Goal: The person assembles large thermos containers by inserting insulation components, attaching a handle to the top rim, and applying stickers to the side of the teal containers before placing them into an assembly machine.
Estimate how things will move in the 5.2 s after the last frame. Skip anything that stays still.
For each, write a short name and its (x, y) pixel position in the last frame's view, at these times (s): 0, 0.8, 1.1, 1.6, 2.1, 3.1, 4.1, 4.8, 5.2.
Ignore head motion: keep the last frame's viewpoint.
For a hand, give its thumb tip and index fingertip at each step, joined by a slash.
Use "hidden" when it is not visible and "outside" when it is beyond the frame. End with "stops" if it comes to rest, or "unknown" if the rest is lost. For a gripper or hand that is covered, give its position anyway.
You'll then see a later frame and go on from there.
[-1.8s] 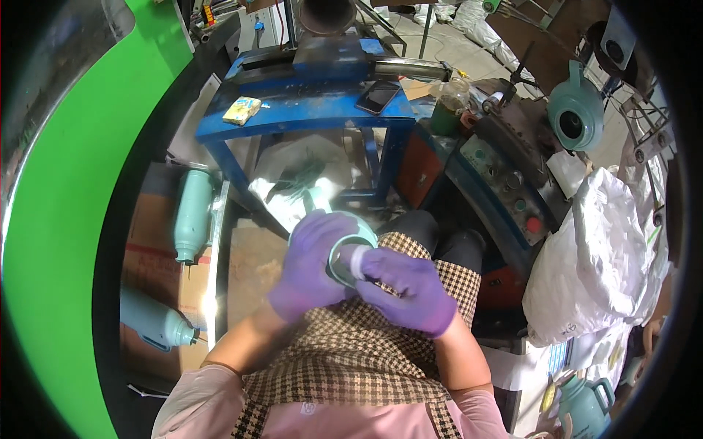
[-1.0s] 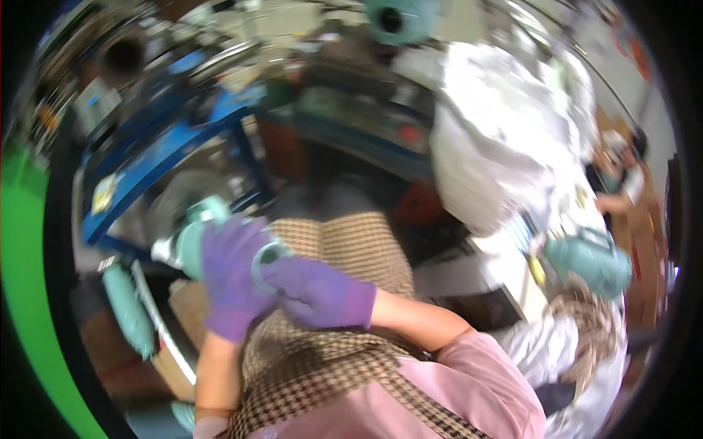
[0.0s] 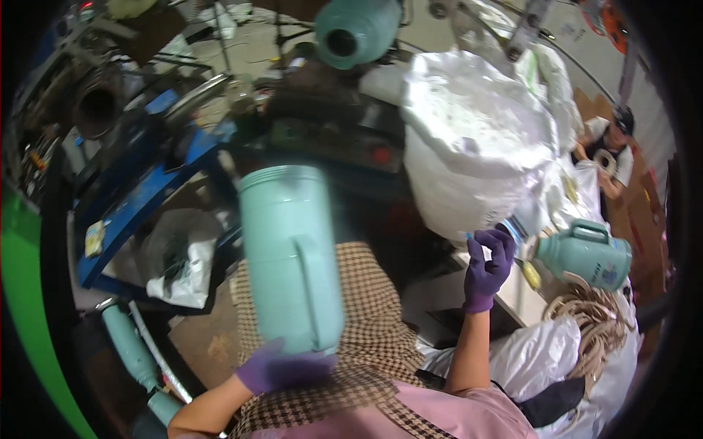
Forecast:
teal thermos shell: (291, 263) (272, 265) (226, 274) (100, 123) (92, 102) hidden (48, 164) stops
teal thermos shell: (357, 30) (357, 30) (357, 30) (357, 30) (357, 30) (250, 251) (286, 289) (255, 278) (243, 284)
beige curved handle: hidden hidden hidden hidden hidden (606, 292) (251, 132) (171, 150) (184, 162)
small blue and white sticker: (470, 236) (290, 206) (241, 199) hidden hidden hidden hidden hidden hidden
left hand: (276, 331)/(321, 347) (303, 356)/(323, 352) (236, 354)/(192, 317) (108, 172)/(95, 135) (137, 133)/(139, 89) (173, 160)/(186, 107) (219, 188)/(258, 188) (213, 247)/(217, 229) (258, 267)/(256, 234)
right hand: (470, 240)/(473, 237) (298, 210)/(312, 166) (279, 186)/(289, 161) (292, 271)/(287, 262) (280, 287)/(271, 276) (596, 291)/(600, 286) (348, 188)/(334, 165) (305, 199)/(296, 178) (317, 234)/(310, 177)

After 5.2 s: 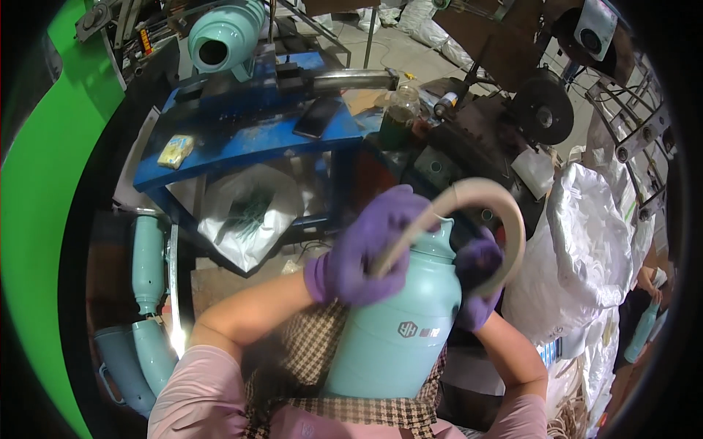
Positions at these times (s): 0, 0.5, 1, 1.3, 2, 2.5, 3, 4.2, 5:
teal thermos shell: (227, 35) (227, 35) (251, 57) (480, 165) (542, 109) stops
teal thermos shell: (401, 318) (444, 332) hidden (611, 381) stops
smartphone: (316, 117) (316, 117) (316, 117) (316, 117) (316, 117) (321, 117) (371, 225) (414, 281) (304, 124)
beige curved handle: (483, 192) (413, 416) hidden hidden hidden hidden (602, 400) stops
left hand: (393, 295)/(411, 264) (388, 231)/(408, 196) (230, 129)/(208, 76) (339, 193)/(361, 168) (415, 131)/(405, 114) (329, 127)/(305, 114) (359, 212)/(378, 209) (385, 258)/(425, 269) (295, 106)/(289, 108)
right hand: (454, 288)/(463, 229) (499, 252)/(482, 238) (580, 387)/(590, 380) (536, 326)/(560, 318) (421, 332)/(423, 326) (412, 331)/(415, 320) (410, 325)/(413, 316) (440, 320)/(452, 270) (448, 314)/(465, 287)

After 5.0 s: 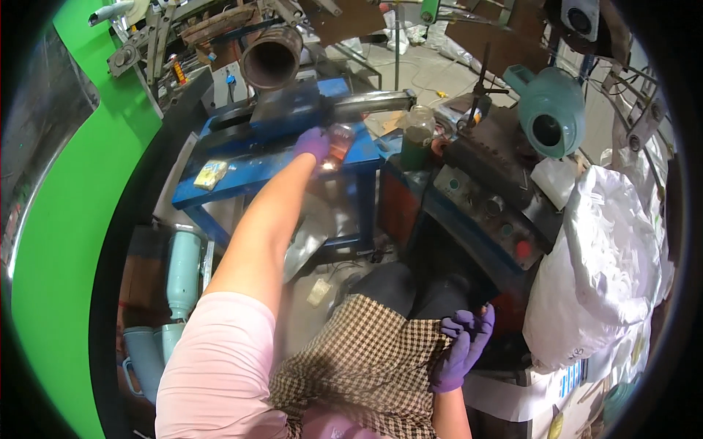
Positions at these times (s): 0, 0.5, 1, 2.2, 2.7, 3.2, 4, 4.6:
teal thermos shell: (185, 272) (185, 272) (191, 264) (291, 308) (269, 231) (316, 301) (287, 309) (282, 297)
white plastic ring: hidden hidden hidden hidden hidden (627, 248) (386, 325) (342, 333)
left hand: (328, 131)/(323, 132) (199, 306)/(206, 307) (201, 301)/(191, 301) (355, 356)/(359, 318) (263, 242)/(249, 215) (305, 313)/(270, 275) (332, 341)/(310, 274) (341, 348)/(352, 302)
right hand: (463, 333)/(485, 305) (481, 323)/(495, 295) (446, 321)/(463, 297) (340, 355)/(343, 339) (546, 318)/(557, 302) (631, 239)/(630, 239) (374, 346)/(374, 326) (347, 350)/(337, 336)

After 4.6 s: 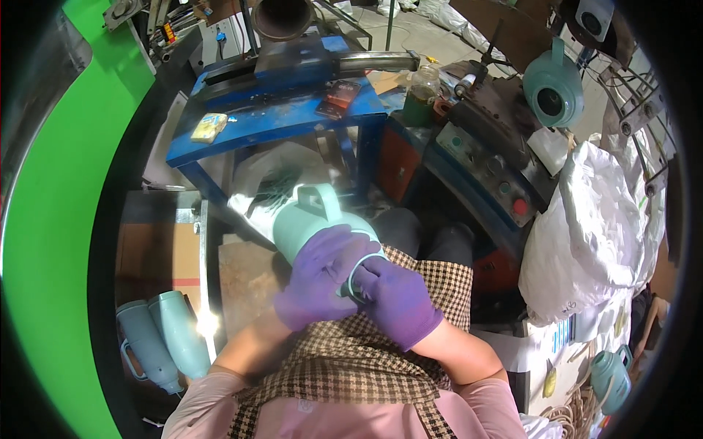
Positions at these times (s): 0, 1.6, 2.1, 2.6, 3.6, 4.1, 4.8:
teal thermos shell: (552, 88) (552, 88) (552, 88) (552, 88) (561, 79) (528, 145) (423, 276)
teal thermos shell: (321, 239) (417, 257) (411, 241) (266, 30) (261, 14) stops
small blue and white sticker: hidden (461, 233) (442, 183) hidden hidden hidden hidden
left hand: (361, 296)/(374, 246) (368, 326)/(391, 346) (350, 336)/(337, 272) (225, 108)/(202, 70) (528, 112)/(555, 99) unknown
right hand: (368, 297)/(358, 282) (474, 227)/(473, 229) (451, 182)/(475, 167) (421, 219)/(431, 199) (429, 281)/(425, 259) (587, 368)/(587, 375) unknown

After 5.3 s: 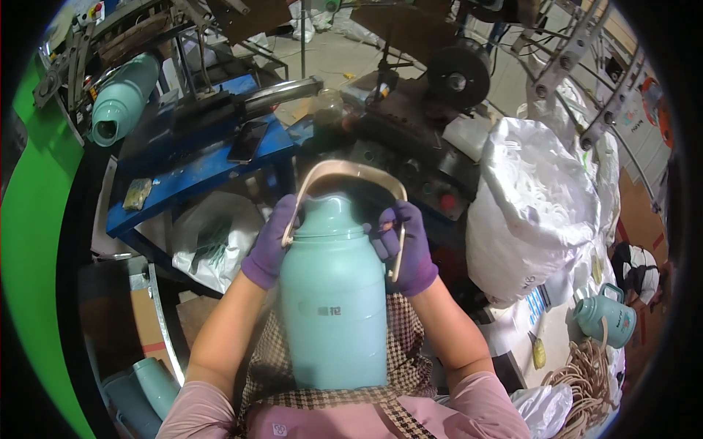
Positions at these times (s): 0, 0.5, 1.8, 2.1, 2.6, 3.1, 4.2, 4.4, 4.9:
teal thermos shell: (333, 299) (342, 295) (344, 308) (363, 302) (456, 298) (618, 317) (598, 324) (598, 324) (616, 329)
teal thermos shell: (124, 99) (124, 99) (124, 99) (124, 99) (124, 99) (150, 126) (452, 76) stops
beige curved handle: (349, 169) (334, 148) (402, 188) (372, 383) (517, 329) (614, 346) (596, 346) stops
left hand: (300, 206)/(319, 205) (279, 206)/(304, 187) (271, 280)/(336, 241) (268, 248)/(325, 158) (220, 105)/(238, 63) (161, 195)/(133, 157) (413, 131)/(408, 108) (331, 234)/(338, 212) (228, 235)/(235, 221)
right hand: (397, 205)/(385, 219) (378, 207)/(369, 216) (423, 197)/(378, 186) (440, 191)/(379, 201) (533, 249)/(520, 228) (596, 317)/(604, 319) (424, 422)/(397, 407) (562, 308)/(572, 286) (626, 354)/(626, 348)

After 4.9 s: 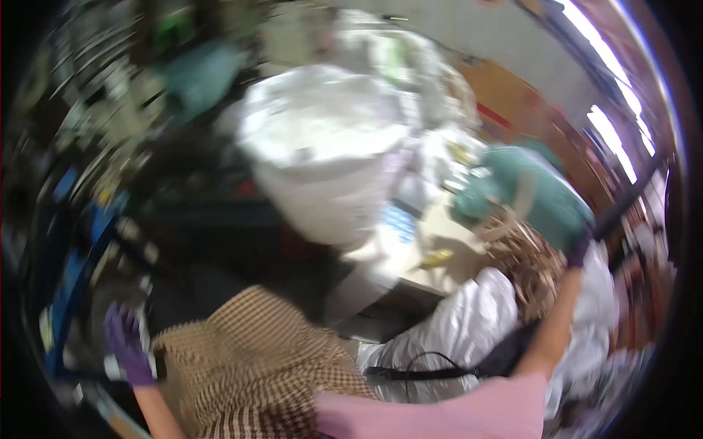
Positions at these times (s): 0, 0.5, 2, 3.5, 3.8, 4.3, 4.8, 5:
teal thermos shell: (527, 198) hidden hidden (553, 222) stops
teal thermos shell: outside outside (165, 364) (119, 345) (163, 368) (163, 360) (167, 349) (144, 349)
white plastic ring: hidden hidden hidden hidden (347, 102) (252, 202) (182, 329) hidden
left hand: (115, 317)/(116, 302) (166, 427)/(164, 420) (188, 378)/(140, 341) (128, 357)/(96, 349) (168, 373)/(132, 361) (169, 368)/(134, 357) (174, 364)/(134, 345) (164, 364)/(133, 345)
right hand: (558, 212)/(555, 207) (307, 324)/(289, 312) (169, 360)/(148, 345) (346, 142)/(349, 134) (348, 102)/(346, 97) (268, 198)/(263, 180) (193, 354)/(184, 338) (169, 391)/(160, 375)

